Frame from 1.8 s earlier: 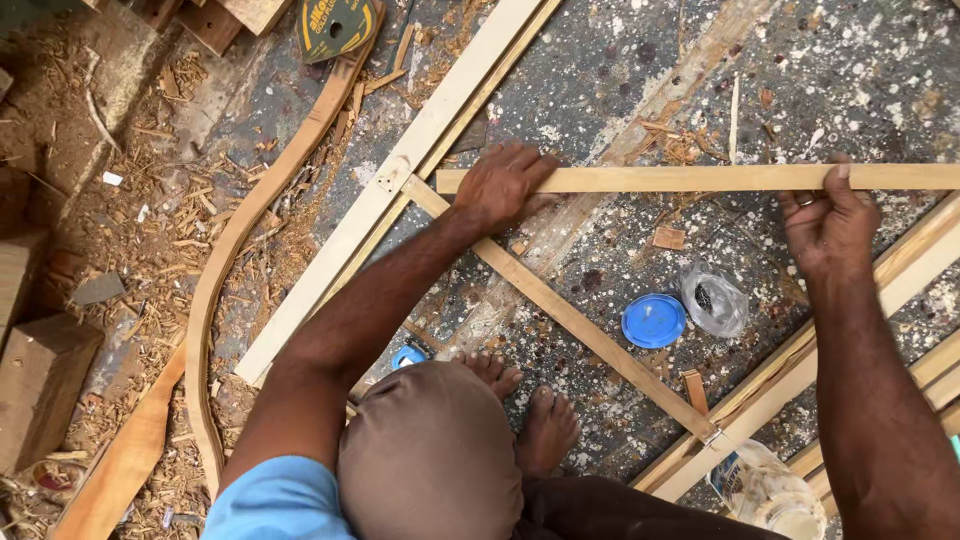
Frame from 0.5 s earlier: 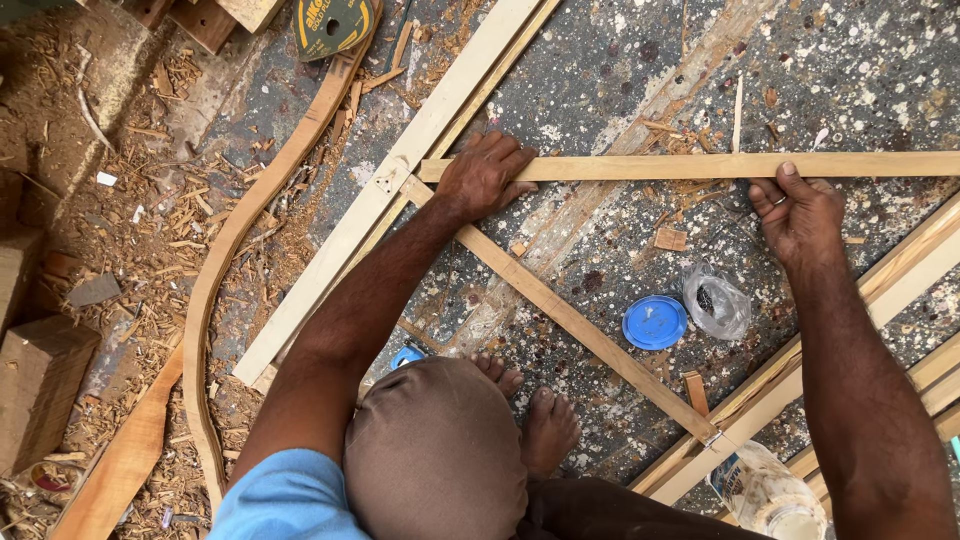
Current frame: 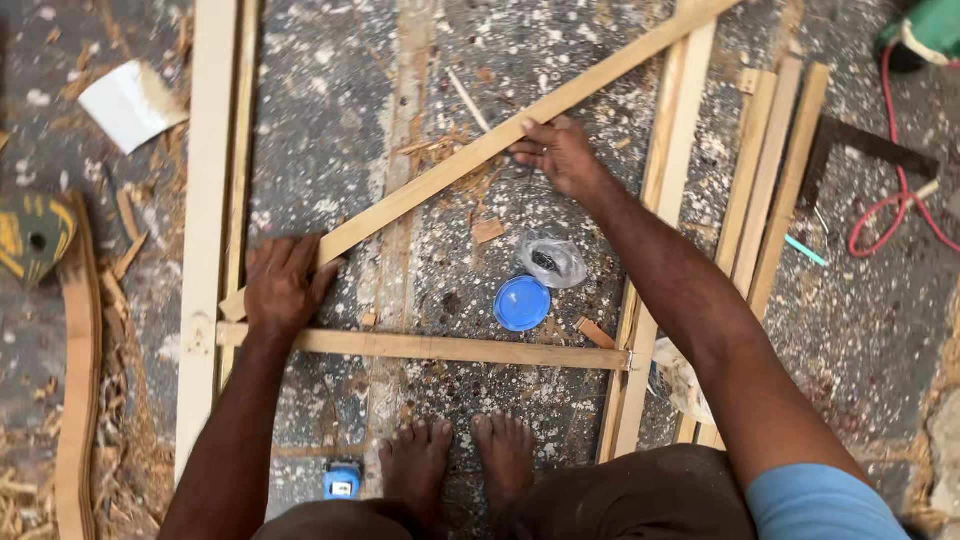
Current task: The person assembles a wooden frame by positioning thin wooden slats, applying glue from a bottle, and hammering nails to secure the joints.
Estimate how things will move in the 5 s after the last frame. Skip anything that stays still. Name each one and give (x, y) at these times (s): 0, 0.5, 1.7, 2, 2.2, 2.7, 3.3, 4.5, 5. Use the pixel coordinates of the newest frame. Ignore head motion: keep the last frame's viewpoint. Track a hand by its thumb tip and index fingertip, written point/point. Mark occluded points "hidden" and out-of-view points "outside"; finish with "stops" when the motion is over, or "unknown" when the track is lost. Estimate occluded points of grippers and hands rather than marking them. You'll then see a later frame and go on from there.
long thin wooden slat: (487, 145) (473, 135) (472, 130) (468, 130) (464, 127) (460, 129) (467, 119) stops
left hand: (336, 267)/(315, 237) (338, 269)/(309, 241) (353, 282)/(329, 250) (334, 259)/(298, 230) (330, 256)/(301, 229) (321, 260)/(293, 236) (328, 251)/(302, 228) stops
right hand: (526, 121)/(522, 120) (511, 106)/(508, 106) (498, 120)/(497, 127) (490, 126)/(488, 134) (491, 130)/(488, 135) (527, 147)/(538, 147) (581, 173)/(583, 169) (598, 196)/(592, 188) (600, 197)/(594, 187)

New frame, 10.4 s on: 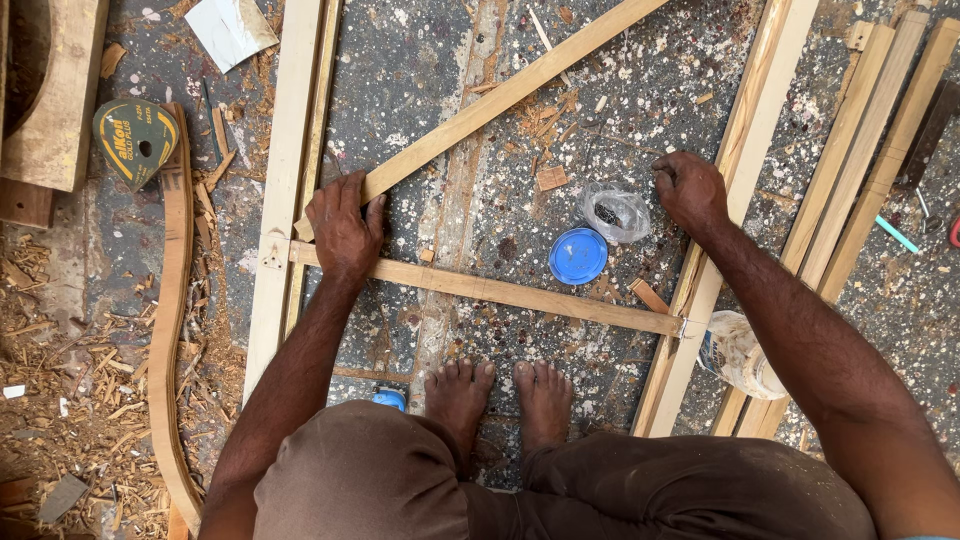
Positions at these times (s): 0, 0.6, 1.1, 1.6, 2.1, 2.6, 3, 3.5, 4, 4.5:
long thin wooden slat: (528, 79) (527, 79) (533, 79) (548, 78) (559, 75) (579, 67) (579, 63) (545, 76) (489, 102) (470, 110)
turquoise pencil: (897, 234) (897, 234) (897, 234) (897, 234) (897, 234) (874, 229) (882, 213) (755, 191) (470, 144) (291, 197)
left hand: (382, 197)/(360, 172) (383, 197)/(359, 172) (382, 197)/(360, 171) (389, 194)/(367, 170) (369, 210)/(354, 191) (380, 204)/(367, 185) (391, 210)/(372, 183) (360, 202)/(331, 181) (249, 231)/(236, 229) (264, 249)/(242, 226)
right hand: (666, 177)/(659, 172) (667, 176)/(660, 170) (669, 175)/(662, 170) (672, 180)/(669, 172) (696, 155)/(690, 152) (862, 245)/(868, 224) (888, 222)/(884, 221) (838, 75)/(821, 84) (512, 142)/(508, 138) (367, 209)/(335, 192)

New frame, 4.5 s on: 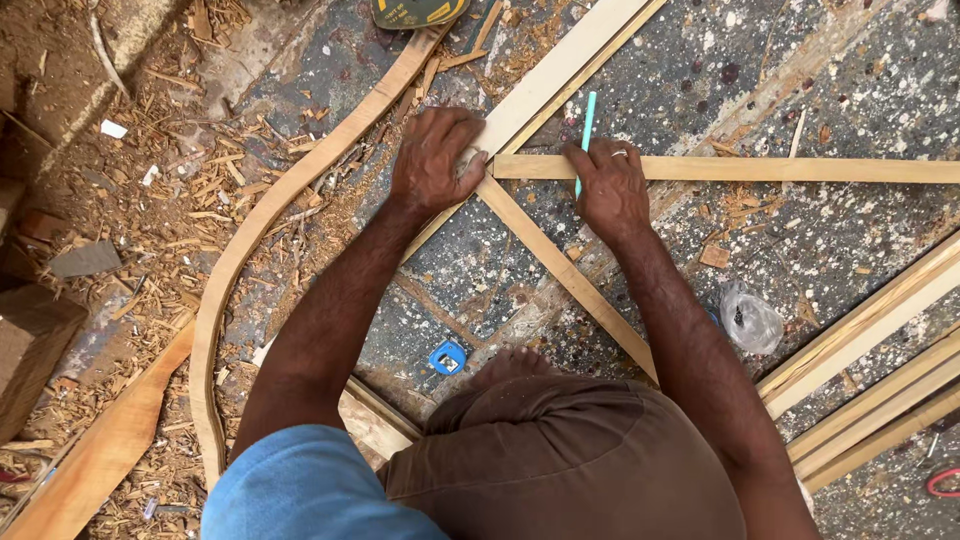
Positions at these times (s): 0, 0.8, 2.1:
long thin wooden slat: (765, 170) (760, 173) (788, 175)
turquoise pencil: (585, 144) (576, 144) (883, 238)
left hand: (481, 159)/(478, 124) (484, 180)/(483, 149) (494, 186)/(482, 157)
right hand: (579, 181)/(566, 147) (564, 183)/(562, 148) (809, 190)/(853, 194)

